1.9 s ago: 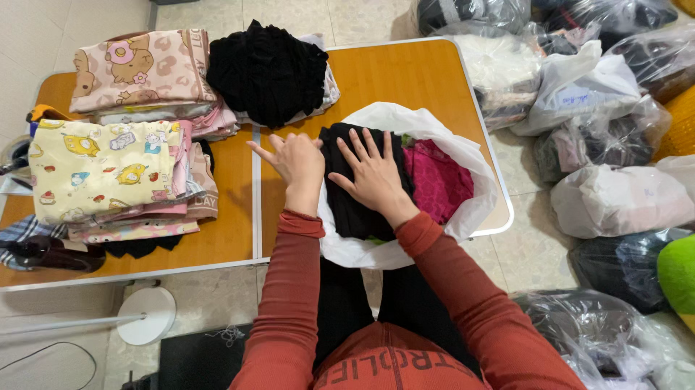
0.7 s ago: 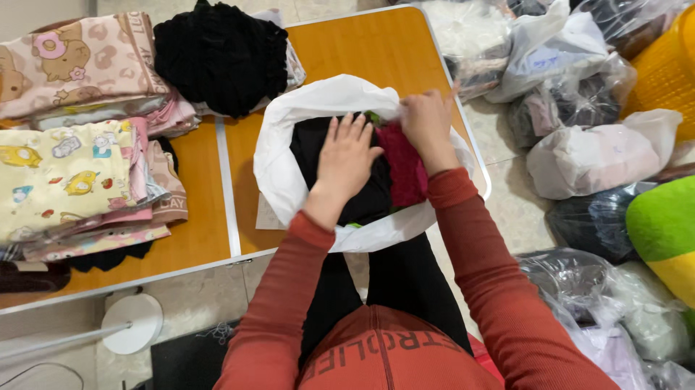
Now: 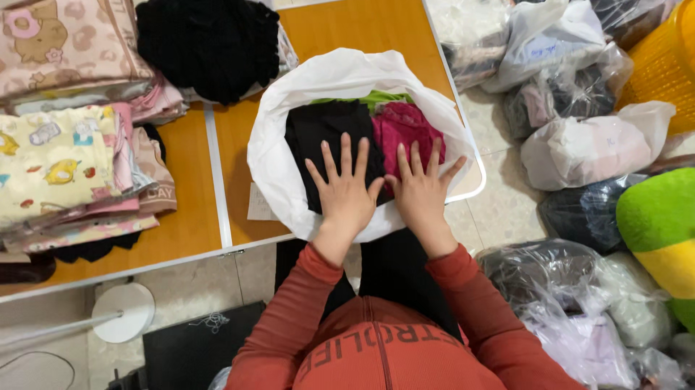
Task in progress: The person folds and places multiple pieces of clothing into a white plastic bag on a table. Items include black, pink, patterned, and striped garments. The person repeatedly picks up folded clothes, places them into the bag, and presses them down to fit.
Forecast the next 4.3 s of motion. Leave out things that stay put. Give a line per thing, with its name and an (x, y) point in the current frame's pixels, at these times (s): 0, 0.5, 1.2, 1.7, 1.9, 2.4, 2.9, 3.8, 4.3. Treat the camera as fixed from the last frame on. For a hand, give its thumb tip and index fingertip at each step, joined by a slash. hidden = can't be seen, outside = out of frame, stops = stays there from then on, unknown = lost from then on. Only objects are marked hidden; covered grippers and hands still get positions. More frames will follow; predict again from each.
bundle of black ruffled garments: (208, 46) (208, 46) (208, 46) (208, 46) (208, 46) (208, 46) (198, 30) (207, 52) (186, 161)
pale pink bear-print garment: (282, 52) (282, 52) (282, 52) (282, 52) (282, 52) (282, 52) (246, 4) (240, 14) (194, 99)
left hand: (384, 183)/(365, 143) (376, 170)/(337, 137) (329, 196)/(304, 158) (219, 231)/(184, 205) (208, 206)/(188, 183) (190, 79)/(161, 52) (196, 60)/(179, 12) (198, 72)/(196, 44) (201, 183)/(183, 157)
right hand: (388, 178)/(401, 147) (398, 194)/(402, 167) (353, 205)/(362, 168) (226, 203)/(215, 158) (215, 144)/(208, 111) (231, 66)/(204, 5) (236, 55)/(203, 19) (242, 62)/(210, 37) (197, 148)/(209, 137)

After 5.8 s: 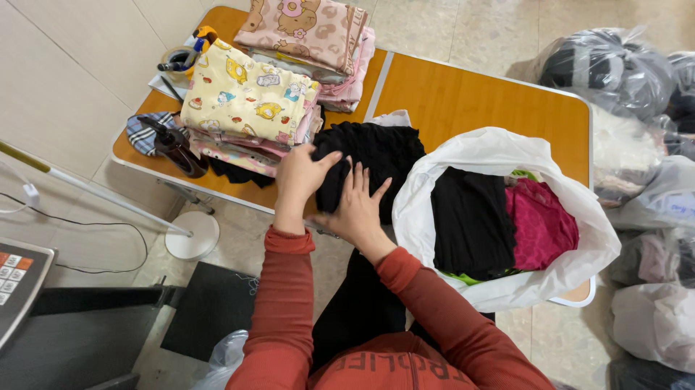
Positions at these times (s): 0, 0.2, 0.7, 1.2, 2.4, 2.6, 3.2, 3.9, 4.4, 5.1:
white plastic bag: (503, 219) (503, 219) (503, 219) (503, 219) (471, 223) (466, 218) (493, 219) (496, 218) (517, 222) (525, 226)
bundle of black ruffled garments: (367, 163) (367, 164) (365, 160) (382, 159) (545, 203) (543, 204) (538, 206) (542, 214) (539, 218) (537, 223)
left hand: (339, 153)/(313, 148) (341, 143)/(317, 151) (323, 161)/(300, 139) (349, 156)/(376, 146) (541, 253)/(561, 215) (555, 268)/(584, 214) (558, 254)/(559, 235) (559, 234)/(535, 175) (562, 225)/(525, 185) (594, 263)/(606, 250)
right hand: (312, 220)/(355, 167) (342, 194)/(358, 158) (380, 170)/(375, 149) (371, 198)/(385, 151) (585, 236)/(628, 190) (590, 248)/(632, 213) (642, 234)/(645, 227) (619, 212)/(632, 216) (627, 221)/(672, 213) (640, 252)/(663, 237)

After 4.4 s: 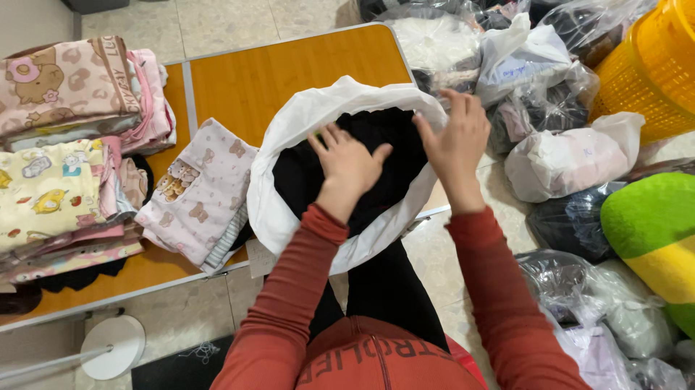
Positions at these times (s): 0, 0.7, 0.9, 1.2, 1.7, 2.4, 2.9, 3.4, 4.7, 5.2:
white plastic bag: (345, 171) (351, 173) (351, 179) (352, 175) (360, 175) (367, 169) (367, 169) (367, 169) (348, 179) (337, 171)
bundle of black ruffled garments: (378, 148) (383, 153) (381, 160) (389, 154) (389, 154) (389, 154) (389, 154) (389, 154) (356, 169) (356, 160)
left hand: (385, 149)/(340, 130) (430, 167)/(436, 148) (421, 167)/(428, 151) (360, 141)/(359, 119) (322, 177)/(306, 145) (336, 168)/(321, 144) (336, 166)/(322, 142) (329, 138)/(319, 111) (283, 194)/(254, 198) (238, 168)/(235, 171)
right hand: (419, 120)/(444, 95) (444, 141)/(453, 118) (445, 149)/(449, 121) (367, 187)/(384, 144) (344, 181)/(368, 135) (339, 182)/(347, 146) (340, 180)/(347, 146) (336, 157)/(348, 128) (387, 133)/(411, 92) (425, 107)/(423, 106)

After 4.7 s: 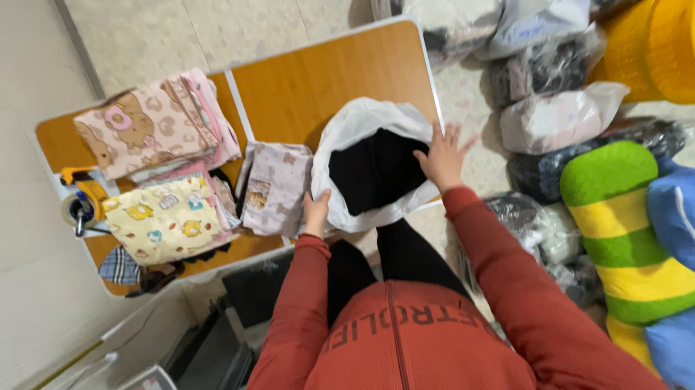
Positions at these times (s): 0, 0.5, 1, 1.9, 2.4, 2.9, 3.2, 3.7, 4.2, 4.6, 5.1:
white plastic bag: (376, 165) (368, 158) (363, 145) (369, 137) (378, 137) (387, 131) (383, 138) (390, 115) (385, 122) (384, 118) (385, 108)
bundle of black ruffled garments: (386, 166) (383, 161) (374, 152) (380, 147) (386, 148) (383, 142) stops
left hand: (329, 187)/(305, 187) (293, 170)/(289, 170) (305, 153)/(281, 153) (322, 152)/(283, 149) (317, 129)/(298, 115) (422, 153)/(435, 138) (422, 169)/(441, 151) (425, 148)/(429, 124) (389, 158)/(393, 113) (394, 134)/(414, 119) (365, 91)/(351, 80)
right hand: (416, 154)/(439, 121) (447, 124)/(446, 120) (411, 142)/(438, 106) (421, 140)/(449, 100) (433, 151)/(453, 127) (456, 121)/(488, 98) (454, 164)/(460, 151) (464, 150)/(481, 122) (416, 99)/(418, 94) (422, 76)/(413, 76) (392, 154)/(388, 111)

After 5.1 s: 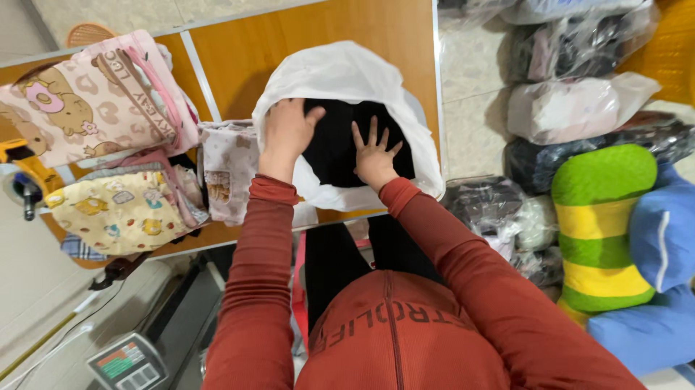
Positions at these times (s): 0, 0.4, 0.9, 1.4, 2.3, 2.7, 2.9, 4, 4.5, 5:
white plastic bag: (347, 128) (318, 136) (322, 145) (324, 168) (346, 152) stops
pale pink bear-print garment: (230, 171) (230, 171) (230, 171) (230, 171) (256, 198) (248, 204) (235, 207) (236, 186) (337, 149) (336, 152)
left hand: (320, 113)/(306, 94) (257, 179)/(253, 179) (314, 187)/(310, 180) (317, 230)/(320, 217) (219, 241)/(201, 236) (221, 249)/(210, 248) (209, 260)/(199, 257) (223, 268)/(214, 260) (357, 213)/(349, 203) (321, 200)/(317, 198)
right hand: (354, 173)/(353, 123) (362, 167)/(355, 129) (348, 169)/(346, 124) (349, 187)/(347, 143) (218, 180)/(201, 177) (218, 200)/(201, 194) (201, 198)/(182, 193) (222, 150)/(206, 129) (352, 129)/(347, 123) (309, 117)/(306, 106)

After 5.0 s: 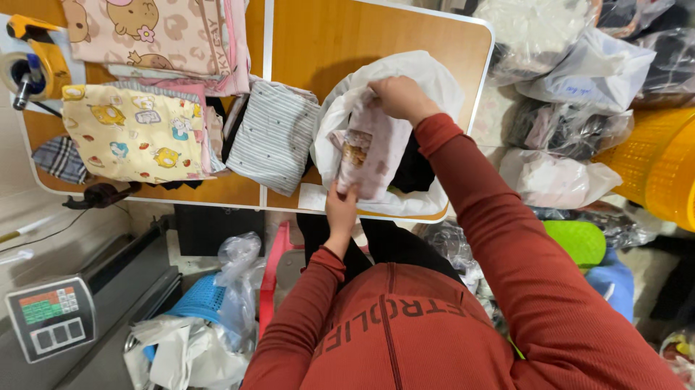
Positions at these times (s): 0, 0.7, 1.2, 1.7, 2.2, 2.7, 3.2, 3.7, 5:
white plastic bag: (388, 133) (381, 125) (385, 122) (384, 132) (403, 117) (413, 123) (412, 127) (423, 122) (406, 125)
pale pink bear-print garment: (371, 146) (370, 130) (365, 128) stops
left hand: (357, 185)/(350, 182) (314, 136)/(306, 140) (325, 132)/(304, 130) (357, 76)/(340, 71) (369, 75)/(367, 67) (397, 162)/(426, 122) (434, 172)/(454, 137) (433, 149)/(434, 111) (397, 173)/(397, 165)
right hand: (373, 103)/(372, 92) (341, 165)/(335, 137) (334, 164)/(332, 140) (341, 141)/(357, 104) (355, 126)/(368, 92) (488, 140)/(495, 109) (505, 110)/(522, 87) (484, 96)/(523, 67) (405, 190)/(410, 177)

